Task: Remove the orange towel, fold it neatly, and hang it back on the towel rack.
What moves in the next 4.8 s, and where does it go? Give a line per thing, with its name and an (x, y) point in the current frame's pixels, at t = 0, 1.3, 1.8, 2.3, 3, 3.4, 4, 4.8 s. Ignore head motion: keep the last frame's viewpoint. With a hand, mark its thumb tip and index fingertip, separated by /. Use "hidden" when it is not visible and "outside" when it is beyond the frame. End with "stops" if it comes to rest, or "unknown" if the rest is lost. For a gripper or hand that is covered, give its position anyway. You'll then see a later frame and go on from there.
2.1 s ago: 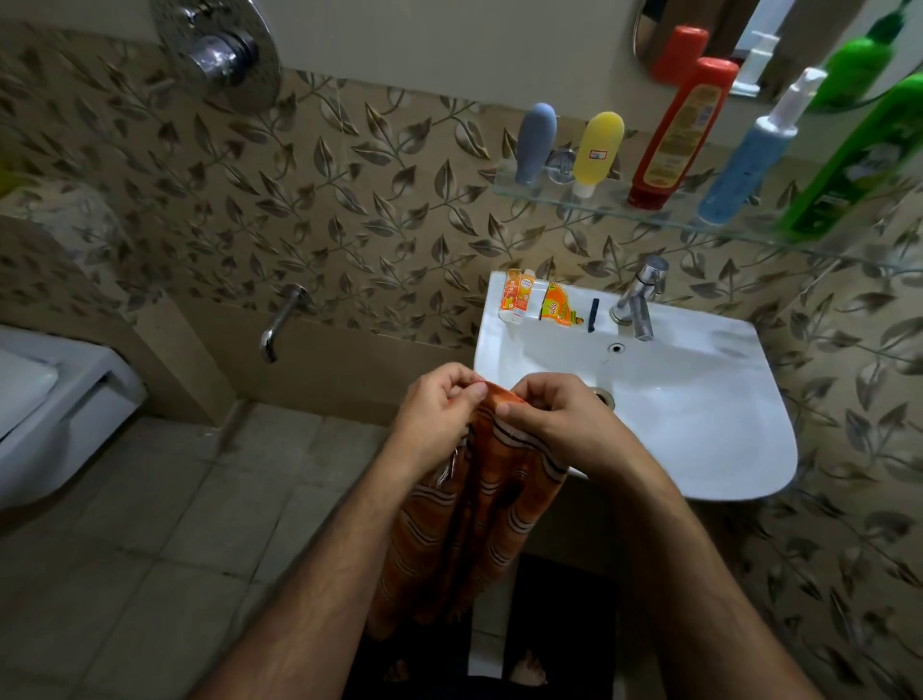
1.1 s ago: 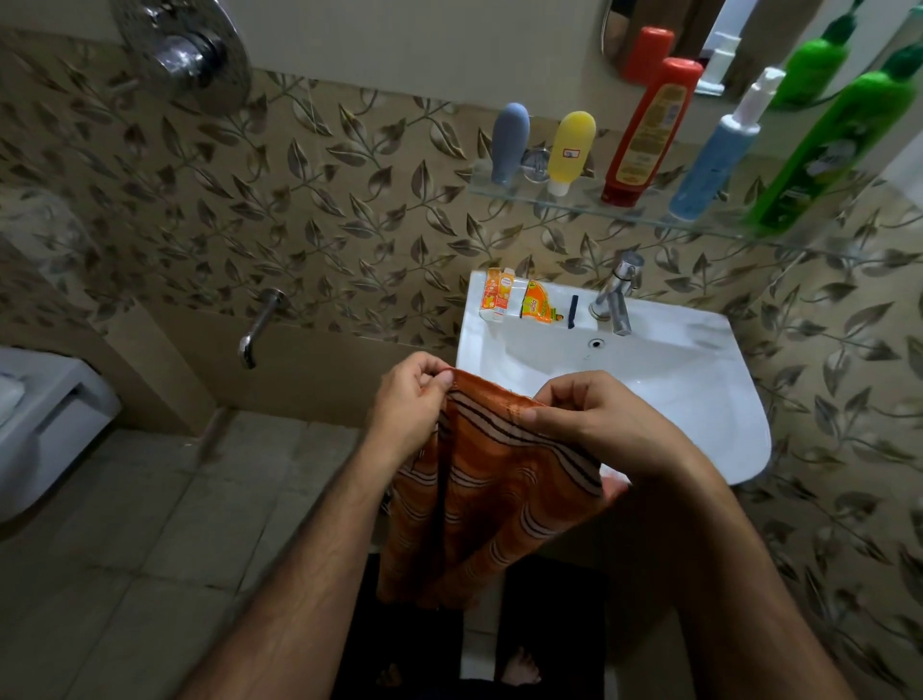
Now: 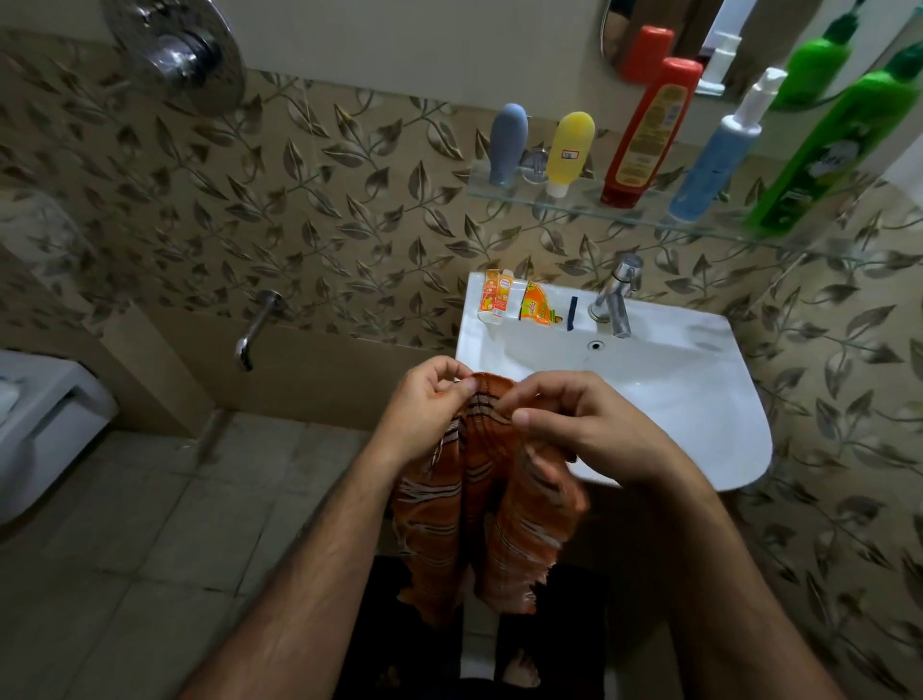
orange plaid towel: (483, 498) (443, 526) (438, 532) (438, 510) (441, 505) (447, 510) (472, 498) (576, 484)
left hand: (475, 379)/(477, 383) (467, 406)/(465, 358) (447, 409)/(444, 377) (437, 386)/(445, 386) (438, 388)/(453, 390) (433, 374)/(459, 394) (467, 347)/(463, 354) (454, 277)/(442, 284)
right hand: (510, 418)/(496, 407) (477, 426)/(493, 439) (455, 424)/(457, 432) (452, 411)/(449, 422) (443, 387)/(474, 426) (447, 391)/(473, 428) (472, 417)/(496, 400) (554, 427)/(547, 449)

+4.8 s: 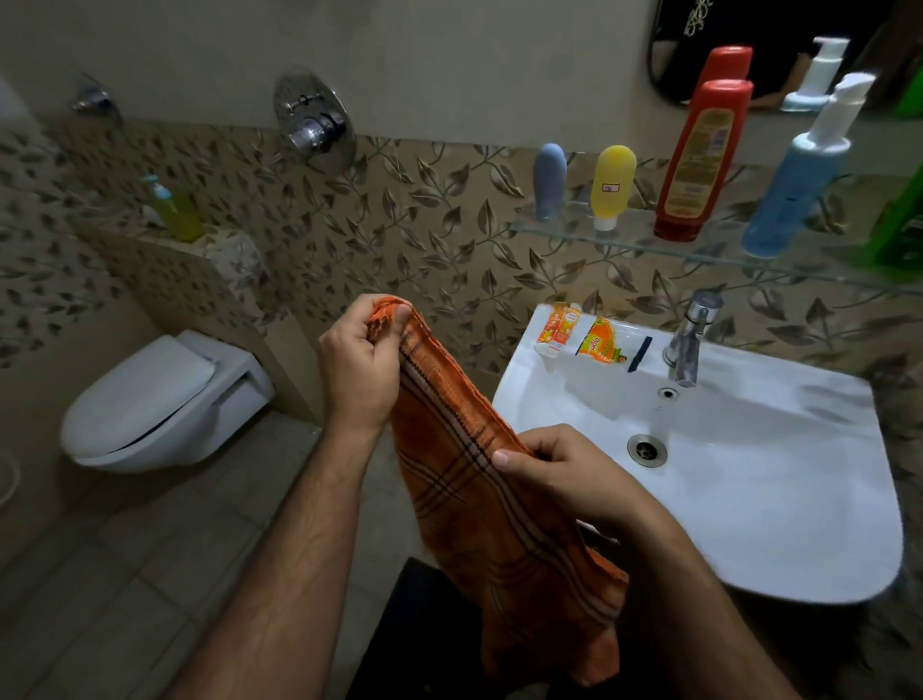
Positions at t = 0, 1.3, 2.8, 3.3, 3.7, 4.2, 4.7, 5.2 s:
orange plaid towel: (498, 512) (344, 478) (350, 511) (366, 547) (352, 547) (322, 530) (329, 524) (365, 515)
left hand: (401, 299)/(401, 305) (323, 229)/(321, 255) (308, 331)/(308, 345) (339, 413)/(342, 415) (377, 443)/(398, 432) (348, 371)/(364, 372) (343, 353)/(360, 356) (324, 351)/(337, 352)
right hand: (492, 452)/(488, 473) (456, 437)/(427, 423) (449, 454)/(434, 480) (422, 436)/(421, 458) (386, 447)/(386, 464) (400, 451)/(384, 449) (350, 449)/(359, 452) (418, 473)/(411, 480)

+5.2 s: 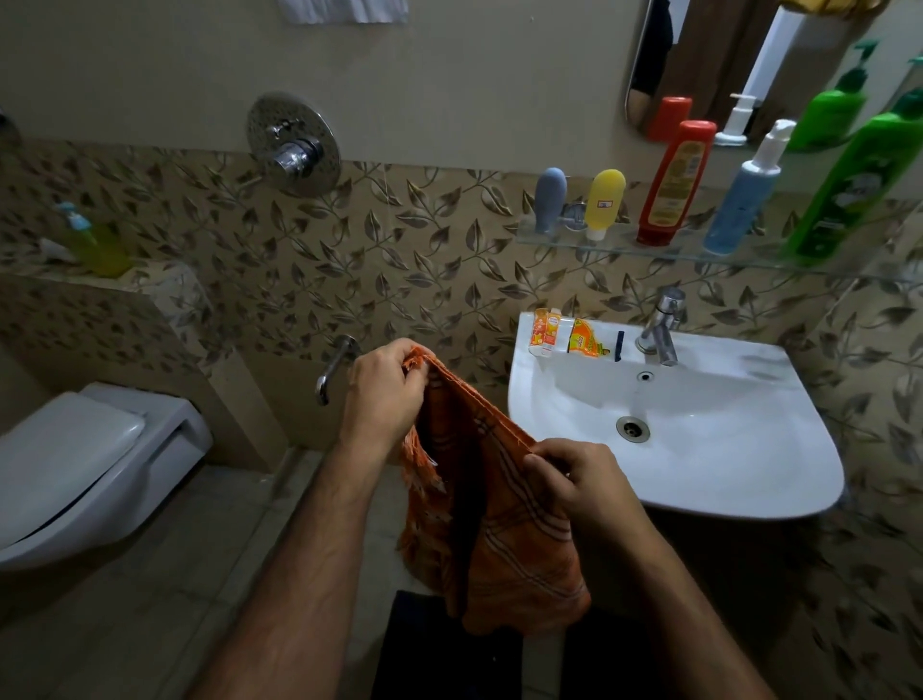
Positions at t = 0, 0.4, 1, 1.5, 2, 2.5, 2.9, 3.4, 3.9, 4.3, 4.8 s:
orange plaid towel: (487, 505) (487, 537) (495, 530) (483, 545) (468, 539) (482, 527) (492, 516) (479, 496) (472, 491) (477, 491) (489, 506)
left hand: (418, 356)/(427, 357) (418, 380)/(421, 384) (427, 418)/(404, 378) (486, 449)/(511, 411) (471, 405)/(482, 401) (435, 362)/(445, 357) (416, 355)/(424, 349) (424, 350)/(432, 346) (443, 335)/(453, 334) (432, 331)/(441, 329) (441, 338)/(449, 337)
right hand: (524, 458)/(517, 466) (533, 469)/(540, 478) (544, 423)/(543, 443) (497, 441)/(499, 448) (503, 477)/(524, 476) (505, 464)/(539, 474) (518, 479)/(541, 481) (526, 497)/(554, 487) (520, 468)/(511, 473) (509, 446)/(509, 419) (520, 455)/(499, 413)

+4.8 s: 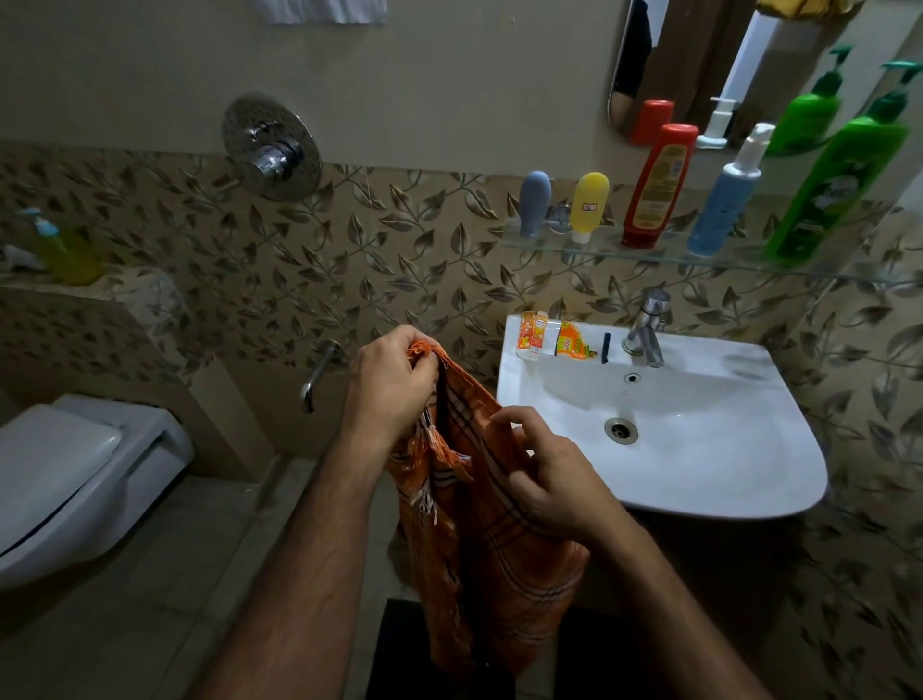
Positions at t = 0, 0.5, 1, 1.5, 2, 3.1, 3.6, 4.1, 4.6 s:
orange plaid towel: (479, 520) (475, 511) (477, 507) (479, 502) (484, 501) (502, 571) (510, 556) (493, 513) (478, 493)
left hand: (427, 348)/(435, 346) (427, 348)/(433, 345) (422, 344)/(427, 338) (424, 341)/(429, 335) (412, 347)/(417, 343) (508, 494)/(525, 458) (497, 452)/(502, 452) (460, 405)/(465, 407) (448, 391)/(454, 395)
right hand: (509, 466)/(487, 424) (505, 474)/(479, 447) (505, 469)/(541, 477) (504, 467)/(520, 464) (531, 458)/(519, 442) (520, 467)/(513, 481) (532, 458)/(531, 444) (545, 431)/(553, 451) (564, 477)/(570, 469)

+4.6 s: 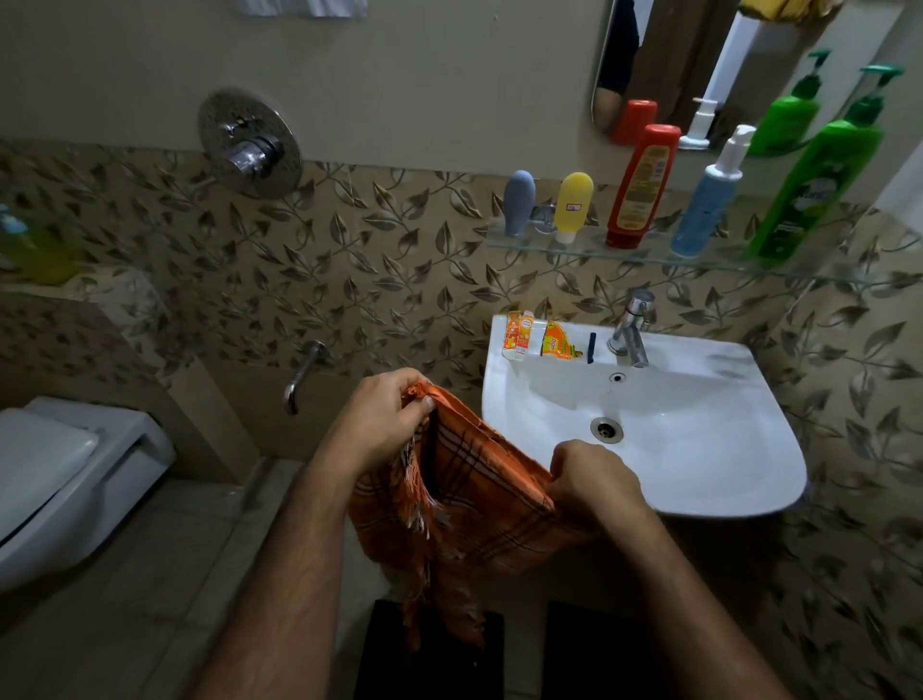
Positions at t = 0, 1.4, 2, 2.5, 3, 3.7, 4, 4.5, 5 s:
orange plaid towel: (461, 498) (444, 497) (451, 555) (438, 568) (449, 517) (476, 541) (436, 500) (434, 491) (426, 485)
left hand: (430, 395)/(436, 399) (383, 405)/(388, 404) (340, 446)/(334, 444) (385, 434)/(384, 452) (426, 414)/(428, 428) (462, 419)/(470, 427) (418, 388)/(425, 394) (376, 360)/(381, 369) (371, 350)/(377, 358)
right hand: (548, 480)/(554, 472) (549, 453)/(560, 455) (583, 425)/(579, 413) (540, 482)/(526, 450) (487, 441)/(497, 458) (457, 420)/(465, 444) (444, 473)/(460, 479) (509, 466)/(541, 479) (533, 474)/(543, 464)

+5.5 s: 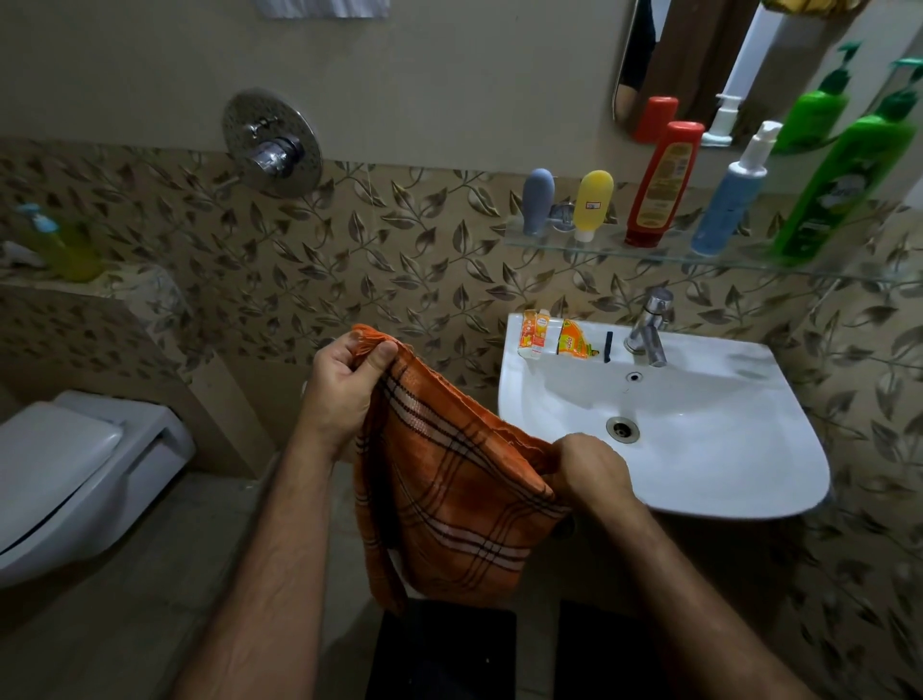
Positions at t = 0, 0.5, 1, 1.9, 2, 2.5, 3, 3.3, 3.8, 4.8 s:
orange plaid towel: (450, 476) (452, 477) (445, 476) (441, 475) (438, 476) (459, 508) (470, 485) (472, 468) (493, 451) (474, 373)
left hand: (395, 341)/(398, 350) (377, 355)/(384, 364) (376, 358)/(380, 367) (358, 358)/(363, 364) (356, 358)/(361, 363) (323, 396)/(328, 405) (332, 376)/(339, 386) (324, 357)/(333, 369) (296, 313)/(315, 327) (408, 258)/(442, 273)
right hand: (546, 471)/(550, 471) (582, 466)/(583, 462) (587, 470)/(583, 468) (564, 471)/(559, 450) (566, 474)/(569, 447) (608, 440)/(602, 455) (604, 394)/(597, 398) (604, 401)/(597, 392) (604, 292)/(587, 301) (602, 267)/(578, 280)

